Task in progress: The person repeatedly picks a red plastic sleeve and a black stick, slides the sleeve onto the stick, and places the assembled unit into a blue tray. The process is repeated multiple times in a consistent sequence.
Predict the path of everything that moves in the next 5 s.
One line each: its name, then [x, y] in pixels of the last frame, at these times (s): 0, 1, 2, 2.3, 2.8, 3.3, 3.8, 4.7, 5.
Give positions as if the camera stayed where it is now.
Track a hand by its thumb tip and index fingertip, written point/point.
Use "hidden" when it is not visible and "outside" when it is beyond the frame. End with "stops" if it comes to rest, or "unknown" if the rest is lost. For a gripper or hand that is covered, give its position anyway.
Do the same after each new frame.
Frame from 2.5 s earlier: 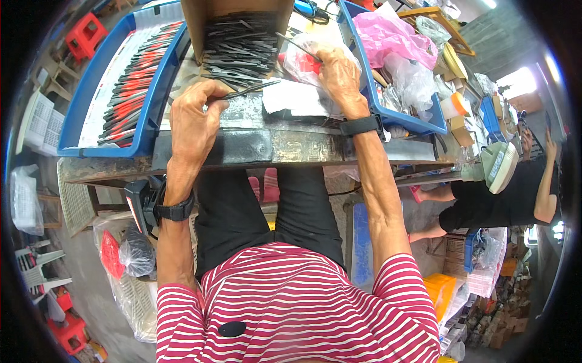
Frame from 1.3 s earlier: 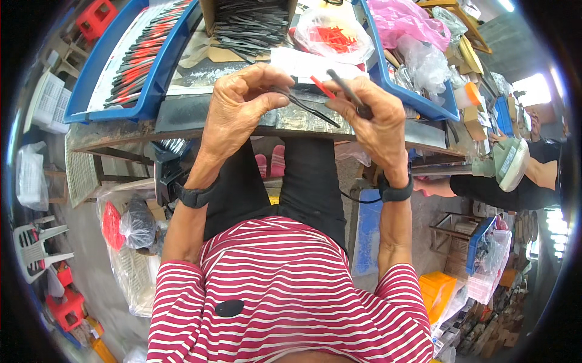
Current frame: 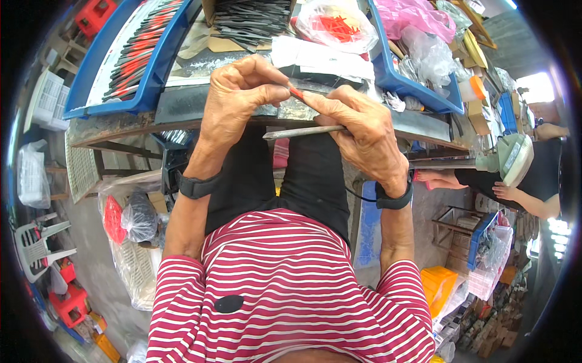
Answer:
black-handled screwdriver: [323, 130] [359, 58] [374, 26] [365, 32] [355, 39] [417, 43] [407, 70] [371, 67] [376, 53]
black stick: [296, 95] [312, 58] [314, 60] [315, 60] [317, 61] [317, 62] [314, 62] [302, 65] [307, 65]
red plastic sleeve: [297, 93] [320, 59] [320, 61] [321, 62] [323, 62] [321, 63] [318, 62] [308, 66] [312, 65]
left hand: [288, 93]/[284, 84] [294, 58]/[293, 55] [293, 58]/[296, 57] [295, 58]/[294, 55] [289, 57]/[292, 54] [288, 60]/[293, 55] [288, 60]/[288, 57] [275, 63]/[276, 59] [281, 63]/[280, 59]
right hand: [330, 118]/[306, 93] [340, 51]/[340, 39] [322, 22]/[330, 19] [335, 32]/[343, 35] [337, 31]/[343, 36] [368, 28]/[372, 30] [384, 60]/[379, 66] [355, 79]/[354, 72] [360, 66]/[356, 59]

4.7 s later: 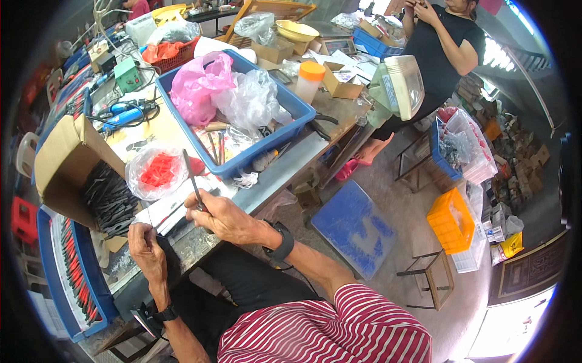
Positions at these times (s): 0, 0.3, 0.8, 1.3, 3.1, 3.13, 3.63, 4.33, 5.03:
black-handled screwdriver: [195, 189] [189, 174] [161, 152] [158, 158] [195, 174] [195, 174] [198, 187] [190, 210] [211, 279]
black stick: [166, 219] [168, 217] [165, 214] [132, 256] hidden hidden hidden hidden hidden
red plastic sleeve: [170, 215] [171, 213] [169, 210] [135, 251] hidden hidden hidden hidden hidden
black stick: hidden hidden hidden hidden hidden hidden hidden [137, 257] [171, 267]
red plastic sleeve: hidden hidden hidden hidden [173, 190] [173, 192] [175, 207] [162, 237] [173, 262]
left hand: [151, 233]/[148, 233] [153, 230]/[150, 230] [153, 229]/[148, 228] [122, 268]/[118, 267] [111, 239]/[112, 231] [113, 236]/[114, 228] [121, 230]/[119, 225] [135, 260]/[131, 256] [168, 270]/[155, 251]
right hand: [192, 213]/[190, 204] [187, 198]/[183, 193] [169, 169]/[169, 163] [179, 160]/[180, 157] [183, 198]/[177, 190] [183, 200]/[178, 191] [188, 217]/[182, 205] [178, 246]/[167, 233] [203, 259]/[178, 259]

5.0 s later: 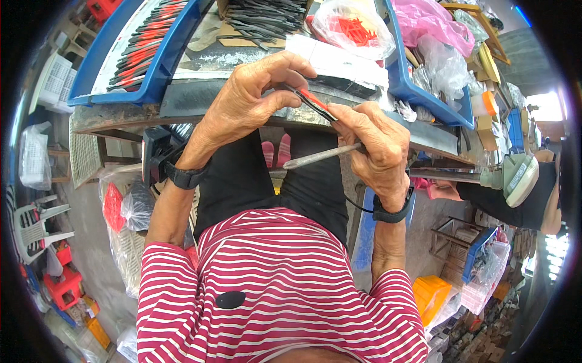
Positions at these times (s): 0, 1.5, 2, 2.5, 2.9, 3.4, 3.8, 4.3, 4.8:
black-handled screwdriver: [336, 152] [352, 56] [364, 24] [387, 31] [394, 39] [390, 46] [398, 49] [398, 27] [349, 17]
black stick: [307, 103] [331, 60] [324, 61] [330, 64] [334, 64] [329, 62] [330, 64] [324, 56] [175, 38]
red plastic sleeve: [316, 101] [337, 61] [327, 61] [337, 65] [340, 65] [332, 63] [335, 65] [330, 56] [172, 39]
left hand: [295, 102]/[310, 74] [309, 54]/[307, 49] [308, 58]/[309, 54] [310, 58]/[308, 54] [310, 57]/[308, 54] [305, 57]/[308, 53] [299, 62]/[310, 55] [290, 51]/[296, 47] [143, 55]/[142, 48]
right hand: [344, 128]/[335, 104] [357, 70]/[352, 56] [342, 37]/[338, 26] [345, 27]/[356, 28] [363, 35]/[369, 38] [365, 44]/[369, 50] [369, 44]/[377, 49] [385, 37]/[384, 36] [359, 35]/[355, 26]

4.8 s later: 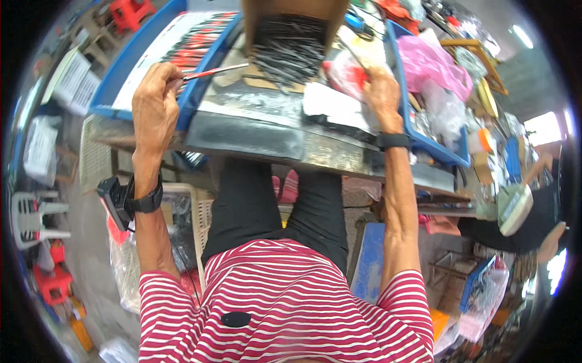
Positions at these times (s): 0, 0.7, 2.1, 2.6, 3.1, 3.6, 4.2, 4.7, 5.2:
black-handled screwdriver: [360, 64] [395, 87] [398, 119] [408, 165] [359, 199] [357, 200] [366, 188] [370, 116] [406, 90]
black stick: [209, 73] [160, 106] hidden hidden hidden hidden hidden hidden hidden
red plastic sleeve: [206, 74] [164, 104] hidden hidden hidden hidden hidden hidden hidden
black stick: hidden hidden hidden hidden [327, 149] [328, 154] [335, 155] [350, 113] [348, 111]
red plastic sleeve: hidden hidden [375, 112] [367, 130] [337, 151] [335, 154] [339, 153] [357, 115] [353, 112]
left hand: [177, 83]/[177, 77] [141, 88]/[144, 84] [245, 78]/[249, 72] [301, 132]/[308, 122] [316, 148]/[325, 131] [316, 150]/[327, 133] [320, 147]/[329, 142] [331, 107]/[332, 104] [327, 106]/[327, 102]
right hand: [368, 81]/[365, 73] [386, 92]/[389, 85] [382, 127]/[382, 122] [377, 148]/[380, 137] [368, 174]/[361, 159] [364, 178]/[357, 163] [364, 175]/[357, 163] [377, 128]/[372, 116] [374, 96]/[374, 89]

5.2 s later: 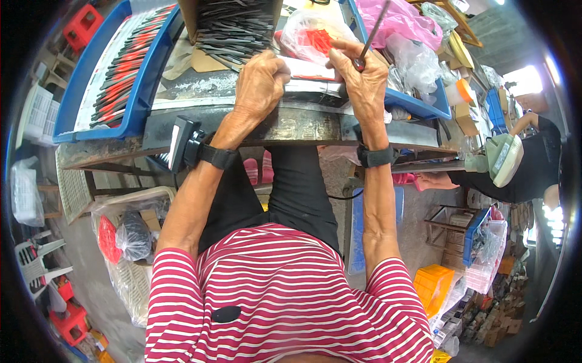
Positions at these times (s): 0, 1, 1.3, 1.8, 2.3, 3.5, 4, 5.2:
black-handled screwdriver: [367, 44] [370, 48] [349, 55] [382, 57] [380, 48] [383, 47] [359, 68] [355, 79]
black stick: [307, 77] [307, 79] [309, 79] [309, 79] [308, 78] [114, 115] hidden hidden
red plastic sleeve: [314, 77] [313, 79] [314, 79] [315, 79] [313, 77] [120, 112] hidden hidden
red plastic sleeve: hidden hidden hidden hidden hidden hidden [348, 77] [333, 82]
left hand: [283, 76]/[283, 72] [283, 75]/[283, 74] [280, 76]/[284, 74] [278, 74]/[284, 72] [278, 75]/[281, 72] [96, 105]/[97, 100] [92, 100]/[99, 89] [211, 51]/[217, 47]
right hand: [332, 56]/[331, 48] [337, 44]/[342, 50] [333, 48]/[341, 48] [352, 50]/[359, 52] [356, 49]/[366, 53] [361, 52]/[364, 60] [359, 83]/[363, 85] [344, 93]/[347, 95]

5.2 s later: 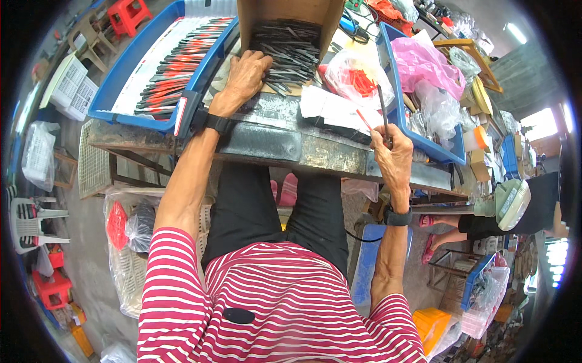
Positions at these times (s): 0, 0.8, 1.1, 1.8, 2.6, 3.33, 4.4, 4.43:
black-handled screwdriver: [385, 121] [333, 186] [332, 196] [350, 172] [391, 102] [394, 88] [409, 105] [415, 105]
black stick: hidden [322, 142] [321, 145] [326, 139] [343, 115] stops
red plastic sleeve: [365, 121] [330, 137] [327, 145] [332, 141] [348, 116] stops
left hand: [258, 72]/[264, 69] [313, 146]/[324, 117] [320, 151]/[328, 121] [323, 141]/[334, 123] [324, 110]/[324, 107] [324, 110]/[325, 109] [320, 108]/[326, 107] [319, 109]/[325, 107]
right hand: [373, 132]/[376, 134] [352, 163]/[347, 143] [350, 169]/[345, 152] [359, 167]/[346, 147] [369, 100]/[372, 95] [362, 89]/[364, 88] [387, 99]/[390, 102] [392, 99]/[395, 101]

